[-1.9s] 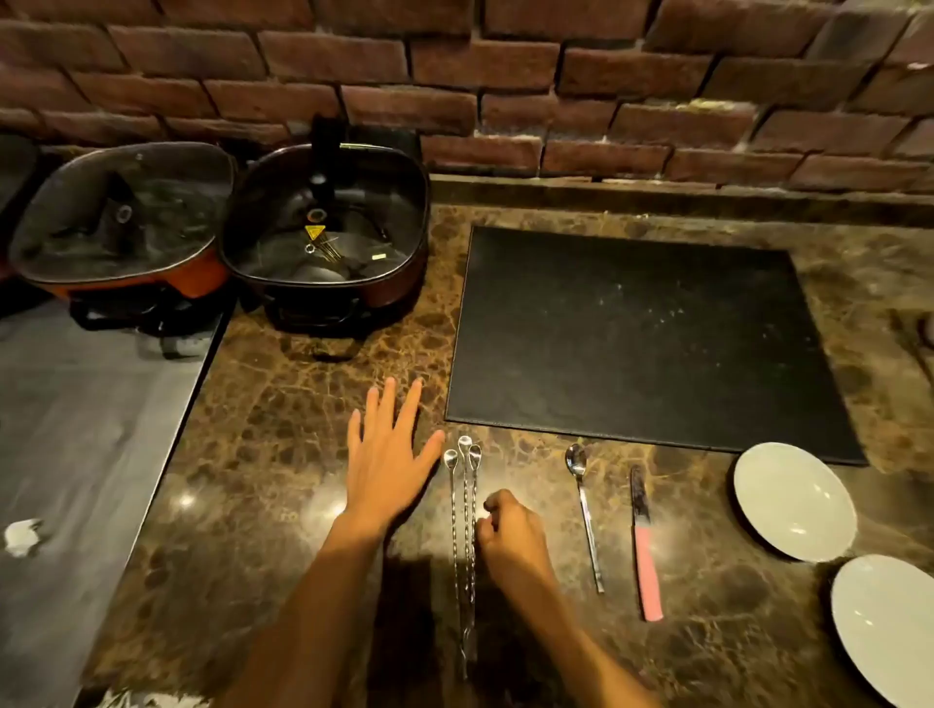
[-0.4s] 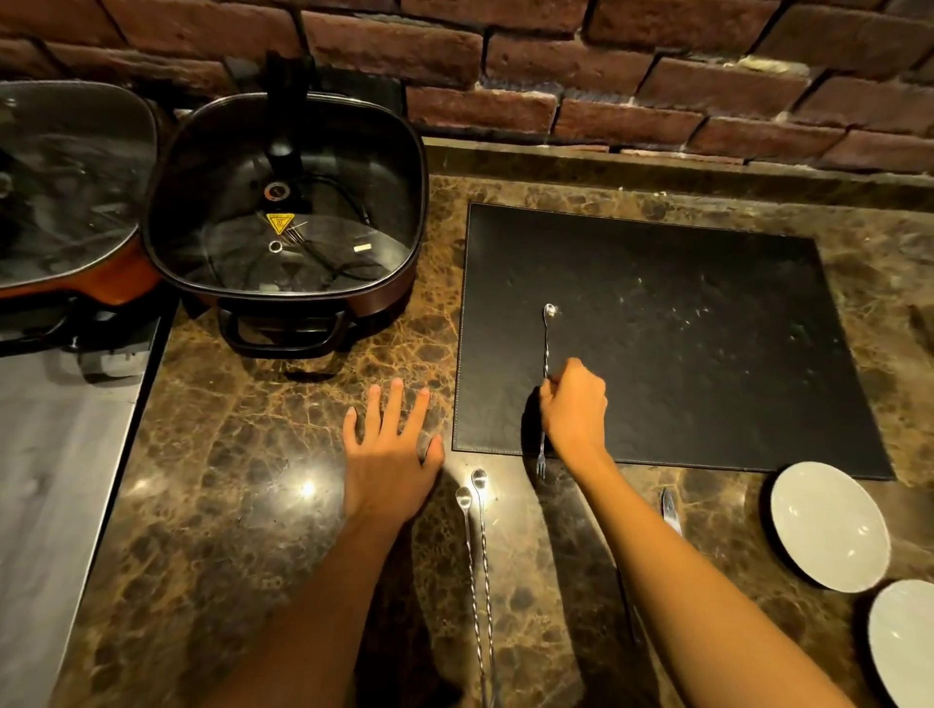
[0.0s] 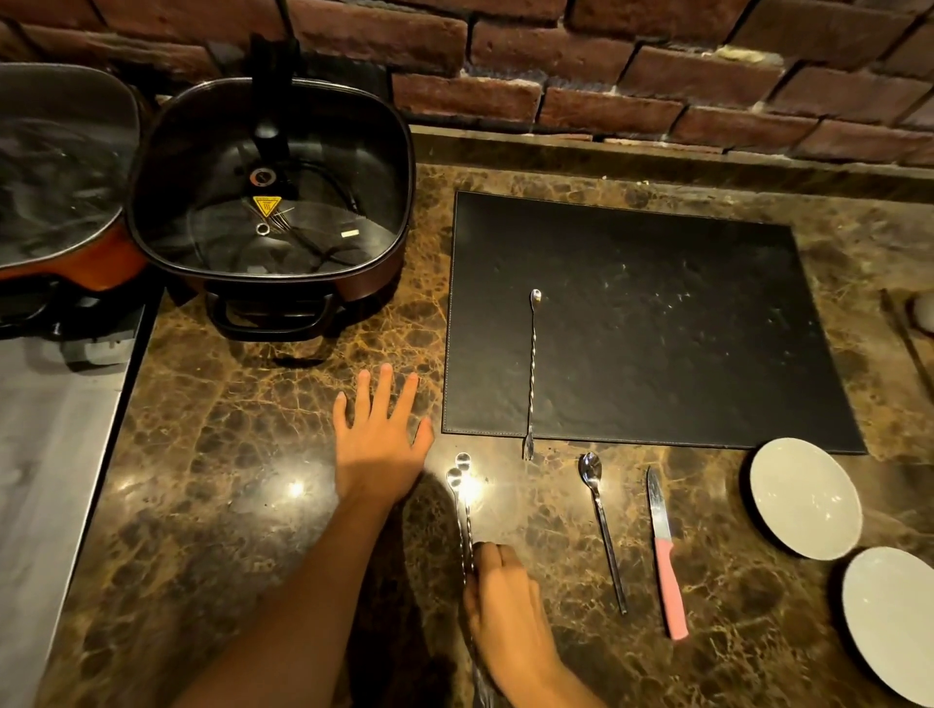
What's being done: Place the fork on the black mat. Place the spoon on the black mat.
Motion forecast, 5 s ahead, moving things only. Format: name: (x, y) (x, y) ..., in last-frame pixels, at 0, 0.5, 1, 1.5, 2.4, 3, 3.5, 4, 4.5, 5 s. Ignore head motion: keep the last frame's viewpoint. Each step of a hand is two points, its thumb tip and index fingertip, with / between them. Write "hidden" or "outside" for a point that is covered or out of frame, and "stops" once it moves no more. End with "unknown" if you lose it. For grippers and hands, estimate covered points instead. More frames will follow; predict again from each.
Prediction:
long twisted bar fork with spoon end: (470, 566) (500, 475) (502, 374) stops
long twisted bar fork with spoon end: (463, 562) (463, 562) (463, 562) (461, 567) (466, 368) stops
metal spoon: (603, 527) (603, 527) (603, 527) (603, 527) (603, 521) (602, 517) (611, 511) (599, 362) stops
pink-handled knife: (665, 553) (665, 553) (665, 553) (665, 553) (665, 553) (665, 553) (665, 553) (665, 553) (665, 553) (695, 546)
left hand: (419, 418)/(404, 376) (416, 417)/(404, 378) (420, 417)/(405, 375) (416, 414)/(403, 377) (421, 420)/(405, 377) (417, 419)/(403, 382) (570, 549)/(577, 496) (571, 544)/(576, 495) (569, 542)/(575, 494) (628, 537)/(629, 481)
right hand: (480, 580)/(474, 553) (507, 505)/(499, 501) (512, 368)/(510, 368) (465, 566)/(465, 552) (475, 345)/(473, 347) (607, 486)/(609, 493) (623, 519)/(620, 522) (609, 357)/(611, 365) (644, 438)/(657, 441) (684, 535)/(692, 547)

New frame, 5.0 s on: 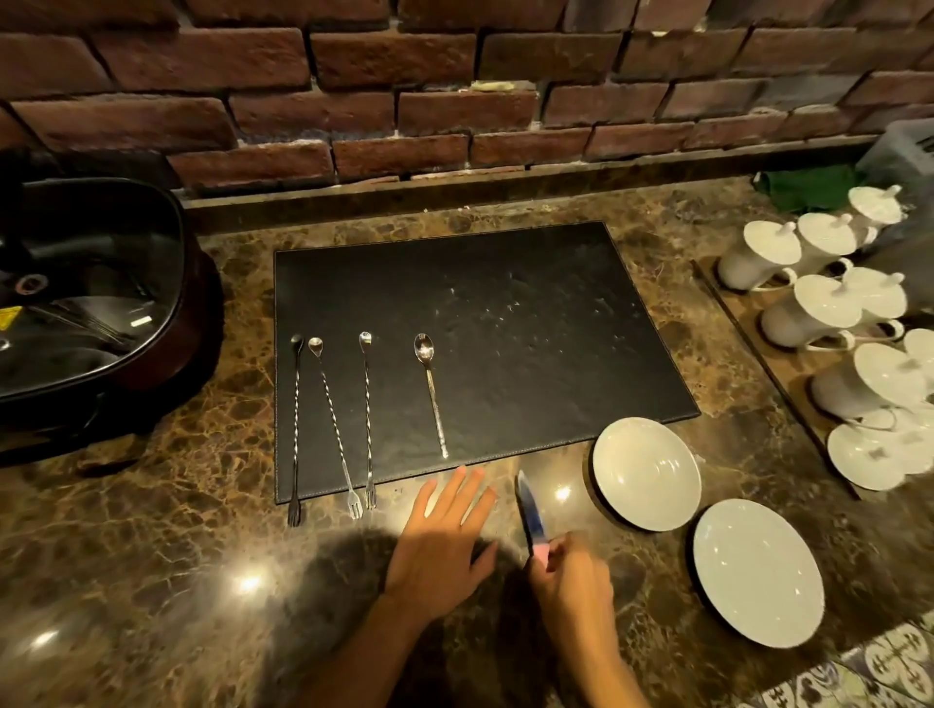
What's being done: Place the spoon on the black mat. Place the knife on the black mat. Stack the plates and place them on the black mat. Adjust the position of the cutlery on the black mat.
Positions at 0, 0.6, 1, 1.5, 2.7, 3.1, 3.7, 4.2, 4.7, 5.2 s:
long twisted bar fork with spoon end: (296, 428) (296, 428) (296, 428) (296, 428) (296, 428) (296, 428) (296, 428) (296, 429) (291, 404) (291, 403)
pink-handled knife: (541, 552) (493, 382) stops
white plate: (757, 572) (757, 572) (757, 572) (749, 537) (636, 386) (648, 380) stops
left hand: (490, 559)/(488, 500) (492, 546)/(485, 494) (536, 530)/(529, 521) (706, 546)/(707, 534) (600, 394)/(619, 394) (588, 399)/(595, 402) (218, 503)/(190, 478) (219, 474)/(206, 440) stops
right hand: (532, 543)/(546, 553) (491, 381)/(508, 380) (760, 477)/(757, 480) (786, 527)/(778, 510) (672, 370)/(661, 371) (700, 372)/(680, 389) (450, 458)/(438, 468) (285, 410)/(295, 414) (293, 385)/(293, 389) (293, 379)/(305, 385)

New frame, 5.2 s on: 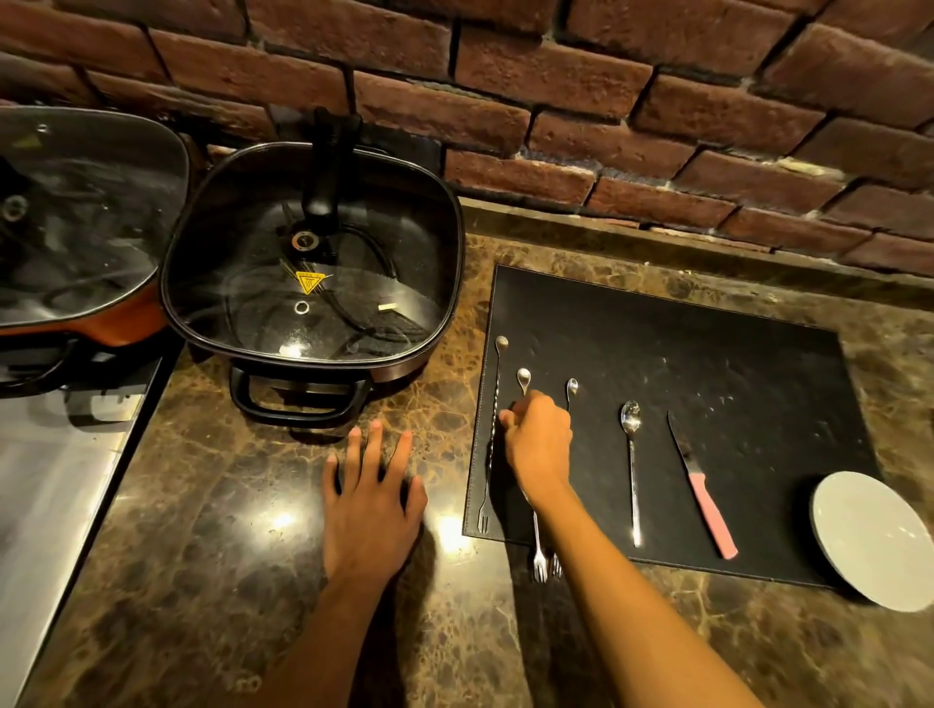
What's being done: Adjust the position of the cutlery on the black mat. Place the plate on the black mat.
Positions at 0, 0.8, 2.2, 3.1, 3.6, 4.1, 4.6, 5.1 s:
long twisted bar fork with spoon end: (566, 470) (566, 470) (549, 441) stops
long twisted bar fork with spoon end: (531, 472) (517, 436) stops
white plate: (876, 540) (876, 540) (876, 540) (876, 540) (876, 540) (876, 540) (873, 541) (850, 497)
left hand: (413, 482)/(399, 436) (413, 478)/(399, 438) (410, 479)/(397, 439) (613, 681)/(610, 616) (644, 689)/(641, 621) (701, 676)/(688, 603) (831, 546)/(792, 504) (840, 510)/(801, 470)
right hand: (508, 412)/(517, 420) (532, 428)/(527, 430) (562, 432)/(557, 433) (634, 460)/(636, 464) (710, 486)/(725, 495) (699, 485)/(707, 478) outside/(922, 532) (899, 505)/(880, 480)

